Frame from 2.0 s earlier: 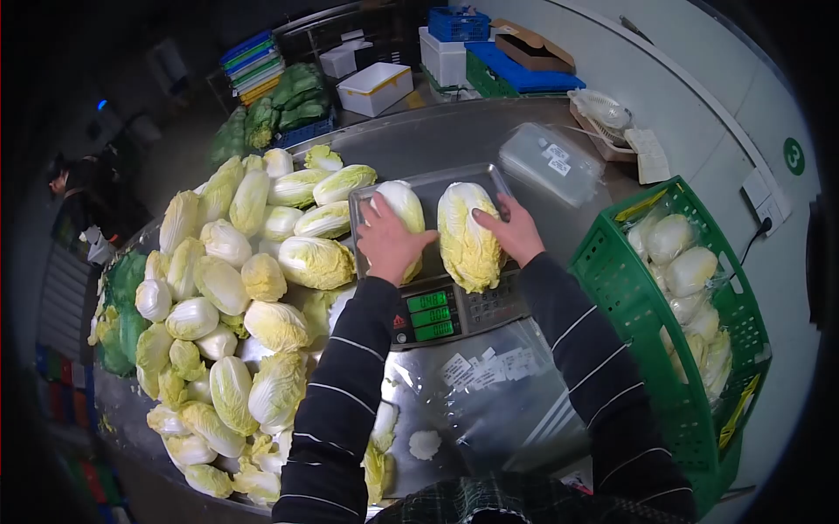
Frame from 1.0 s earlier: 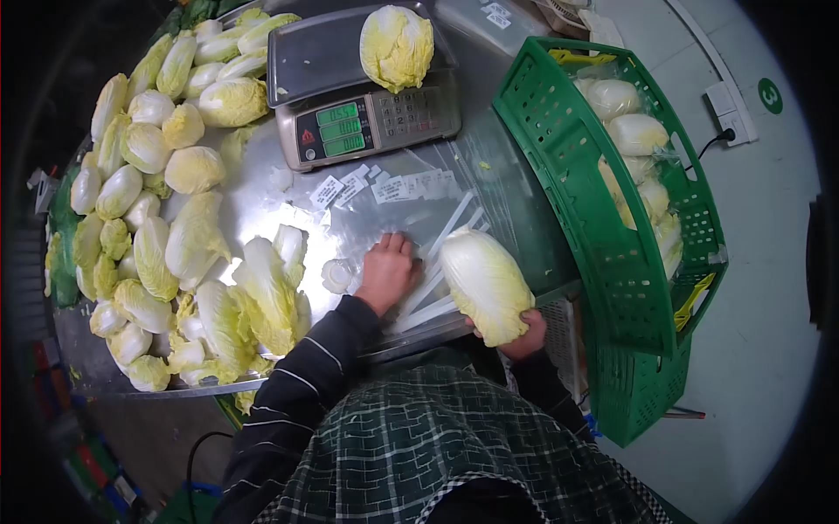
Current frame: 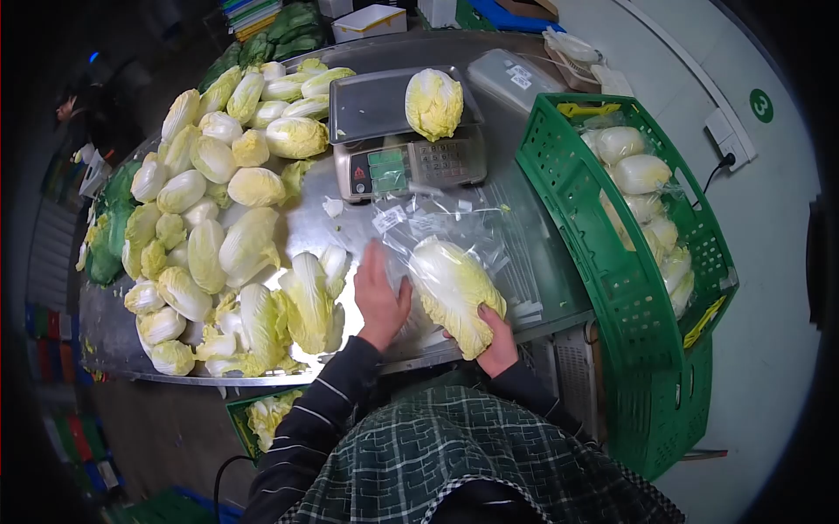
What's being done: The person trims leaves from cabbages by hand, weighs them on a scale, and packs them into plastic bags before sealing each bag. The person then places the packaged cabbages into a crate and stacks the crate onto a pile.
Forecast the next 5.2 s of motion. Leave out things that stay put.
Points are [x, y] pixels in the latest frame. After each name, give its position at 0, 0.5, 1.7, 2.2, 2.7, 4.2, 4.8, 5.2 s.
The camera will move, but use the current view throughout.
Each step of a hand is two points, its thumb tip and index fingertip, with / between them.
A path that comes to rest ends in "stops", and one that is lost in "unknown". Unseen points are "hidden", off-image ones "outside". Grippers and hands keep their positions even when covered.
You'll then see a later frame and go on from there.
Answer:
pale yellow napa cabbage: [456, 295] [429, 301] [426, 331] [426, 331] [426, 331] [429, 338] [422, 339] [519, 255]
clear labeled plastic bag: [439, 255] [404, 299] [431, 344] [427, 361] [433, 362] [431, 341] [422, 339] [514, 260]
left hand: [398, 267]/[387, 249] [417, 301]/[398, 277] [391, 440]/[417, 426] [404, 441]/[409, 434] [390, 452]/[390, 447] [367, 373]/[377, 384] [389, 355]/[395, 326] [479, 259]/[495, 272]
right hand: [482, 307]/[465, 295] [430, 326]/[443, 303] [463, 391]/[464, 374] [425, 443]/[422, 432] [583, 468]/[571, 452] [503, 336]/[497, 346] [451, 337]/[446, 304] [533, 252]/[529, 247]

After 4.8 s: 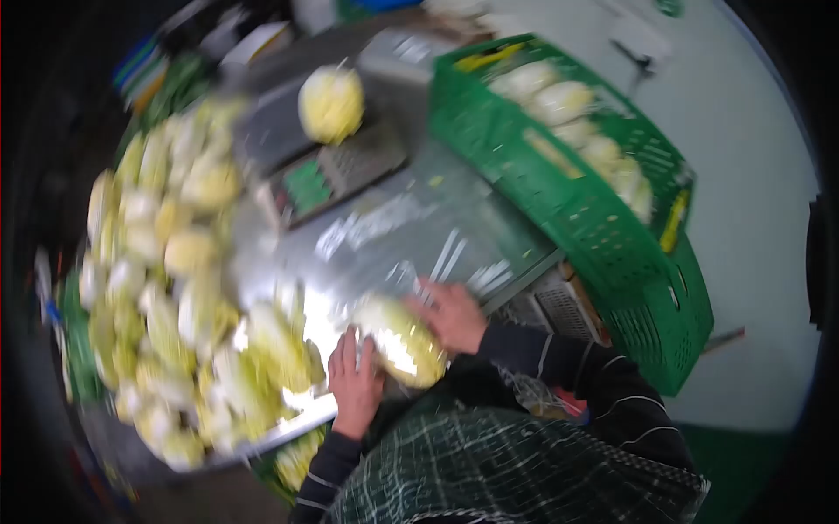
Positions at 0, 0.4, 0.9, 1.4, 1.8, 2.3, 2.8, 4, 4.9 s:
pale yellow napa cabbage: [400, 341] [462, 223] [595, 142] [595, 130] stops
yellow leafy napa cabbage: [330, 103] [330, 103] [330, 103] [329, 109] [315, 156] [338, 278] [328, 335] [297, 365] [369, 368]
clear labeled plastic bag: [400, 341] [460, 230] [595, 142] [595, 130] stops
white and yellow cabbage leaf: hidden hidden hidden hidden hidden [294, 292] [300, 345] [280, 345] [280, 345]
left hand: [374, 370]/[367, 339] [422, 243]/[444, 249] [402, 228]/[404, 233] [397, 275]/[385, 260] [278, 180]/[294, 182] [276, 312]/[269, 281] [275, 381]/[274, 342] [270, 411]/[258, 383] [268, 423]/[262, 400]
right hand: [428, 328]/[409, 299] [475, 215]/[470, 212] [605, 136]/[610, 128] [306, 107]/[346, 71] [310, 160]/[321, 123] [336, 291]/[320, 236] [326, 321]/[310, 320] [281, 316]/[257, 362] [366, 375]/[332, 337]

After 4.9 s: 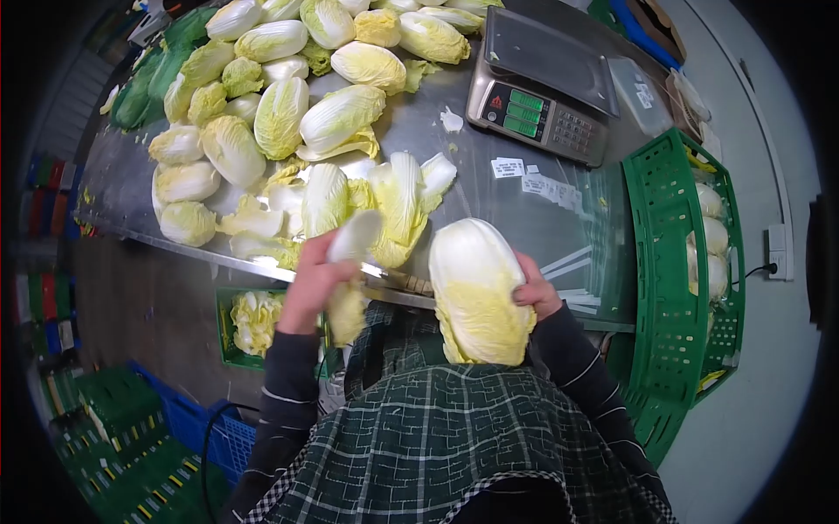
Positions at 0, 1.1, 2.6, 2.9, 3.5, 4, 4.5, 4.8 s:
yellow leafy napa cabbage: [480, 292] [574, 296] [536, 241] [547, 244] [524, 278] stops
clear labeled plastic bag: [514, 229] [540, 243] [548, 255] [552, 268] [522, 304] [533, 320] [526, 318] [522, 290]
left hand: [353, 268]/[362, 241] [527, 253]/[526, 249] [541, 292]/[559, 262] [503, 307]/[516, 290] [465, 393]/[481, 375] [466, 383]/[479, 377] [461, 372]/[477, 362] [463, 328]/[468, 326]
right hand: [509, 299]/[485, 244] [588, 305]/[580, 292] [536, 268]/[539, 249] [554, 258]/[551, 244] [540, 300]/[525, 289] [483, 396]/[492, 385] [582, 371]/[583, 348] [568, 333]/[567, 335]

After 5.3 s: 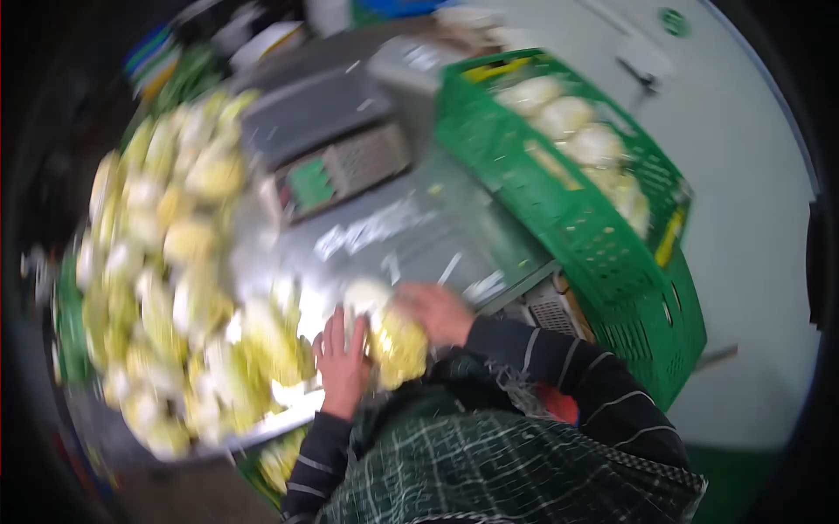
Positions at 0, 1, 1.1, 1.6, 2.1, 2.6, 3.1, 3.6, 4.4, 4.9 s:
yellow leafy napa cabbage: [389, 334] [605, 153] [617, 173] stops
slender yellow napa cabbage: [176, 203] [176, 203] [176, 203] [170, 202] [168, 186] [155, 143] [280, 109] stops
green-tipped napa cabbage: [141, 226] [141, 226] [141, 226] [141, 226] [141, 226] [141, 226] [141, 226] [137, 224] [362, 127] [398, 116]
clear labeled plastic bag: [389, 334] [605, 153] [617, 173] stops
curled yellow cabbage leaf: hidden hidden hidden hidden hidden [214, 166] [245, 108] [245, 108] [249, 110] [193, 184]
left hand: [358, 356]/[355, 319] [453, 218]/[457, 227] [418, 209]/[420, 213] [190, 212]/[170, 185] [180, 182]/[153, 180] [170, 151]/[147, 156] [237, 148]/[218, 135] [160, 234]/[165, 218] [233, 126]/[245, 112] [205, 167]/[193, 153]
right hand: [416, 320]/[400, 302] [616, 138]/[596, 132] [628, 166]/[612, 164] [456, 115]/[454, 75] [461, 205]/[453, 172] [452, 235]/[442, 207] [443, 247]/[437, 218] [416, 258]/[414, 234] [391, 113]/[372, 120] [411, 98]/[403, 103]

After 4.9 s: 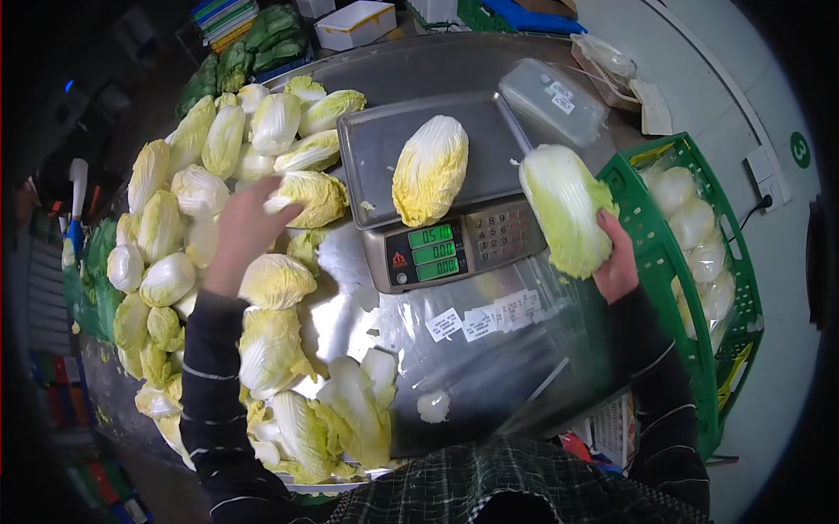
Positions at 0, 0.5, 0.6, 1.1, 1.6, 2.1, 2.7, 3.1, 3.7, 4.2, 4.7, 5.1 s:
slender yellow napa cabbage: [430, 170] [426, 171] [419, 181] [573, 391] [546, 419] [545, 418] [552, 405] [533, 408] [535, 406] [525, 403] [530, 425] [537, 426]
green-tipped napa cabbage: [568, 210] [502, 148] [505, 148] [523, 149] stops
clear labeled plastic bag: [465, 367] [465, 367] [465, 367] [465, 367] [467, 354] [499, 362] [522, 361] [535, 380] [541, 376] [514, 422] [515, 432] [529, 445]
curled yellow cabbage leaf: [272, 197] [213, 274] stops
broad white cabbage leaf: hidden hidden hidden hidden hidden hidden hidden hidden hidden [485, 417] [496, 427] [561, 483]
left hand: [298, 209]/[278, 179] [444, 153]/[416, 145] [423, 155]/[417, 152] [496, 406]/[496, 378] [485, 389]/[482, 387] [480, 410]/[506, 376] [509, 419]/[499, 396] [514, 480]/[508, 457] [506, 459]/[507, 446] [481, 504]/[493, 497] [499, 511]/[518, 504] [506, 513]/[525, 508]
right hand: [603, 213]/[582, 201] [497, 176]/[541, 141] [505, 176]/[556, 135] [597, 410]/[591, 378] [550, 436]/[564, 392] [564, 426]/[557, 400] [570, 413]/[549, 403] [536, 426]/[566, 376] [558, 416]/[553, 392] [547, 420]/[527, 408] [527, 474]/[539, 449] [586, 505]/[582, 499]

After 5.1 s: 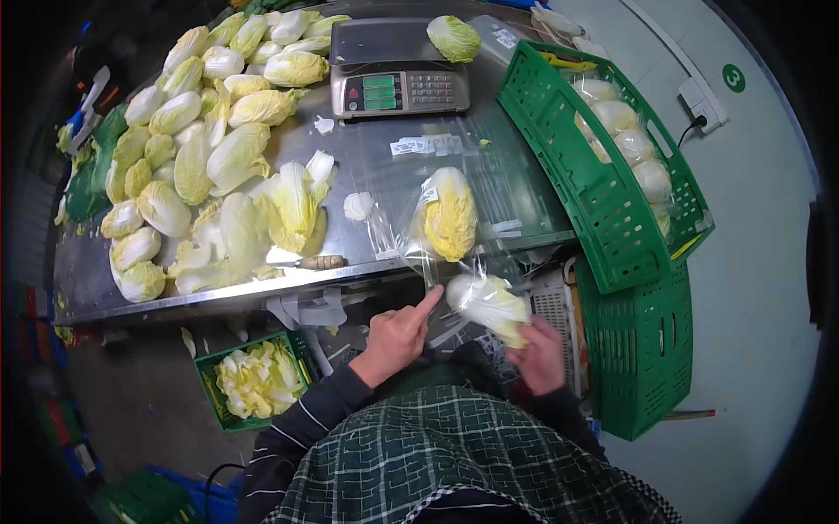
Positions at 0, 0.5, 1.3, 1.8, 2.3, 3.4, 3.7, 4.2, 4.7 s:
slender yellow napa cabbage: [448, 214] [448, 214] [448, 214] [451, 211] [444, 209] [445, 214] [441, 221] [435, 156] [371, 37]
clear labeled plastic bag: [446, 238] [451, 250] [454, 248] [449, 224] [437, 231] [443, 245] [439, 227] [435, 161] [371, 32]
broad white cabbage leaf: [489, 307] [171, 294] hidden hidden hidden hidden hidden hidden hidden
left hand: [421, 318]/[439, 288] [414, 347]/[434, 323] [425, 330]/[418, 329] [407, 290]/[420, 274] [381, 258]/[393, 247] [386, 312]/[405, 290] [384, 228]/[391, 256] [418, 184]/[420, 162] [348, 37]/[336, 46]
right hand: [522, 325]/[517, 319] [484, 310]/[479, 301] [522, 397]/[520, 386] [508, 275]/[504, 269] [489, 286]/[482, 280] [497, 289]/[486, 285] [490, 236]/[487, 244] [466, 152]/[453, 166] [386, 24]/[395, 28]

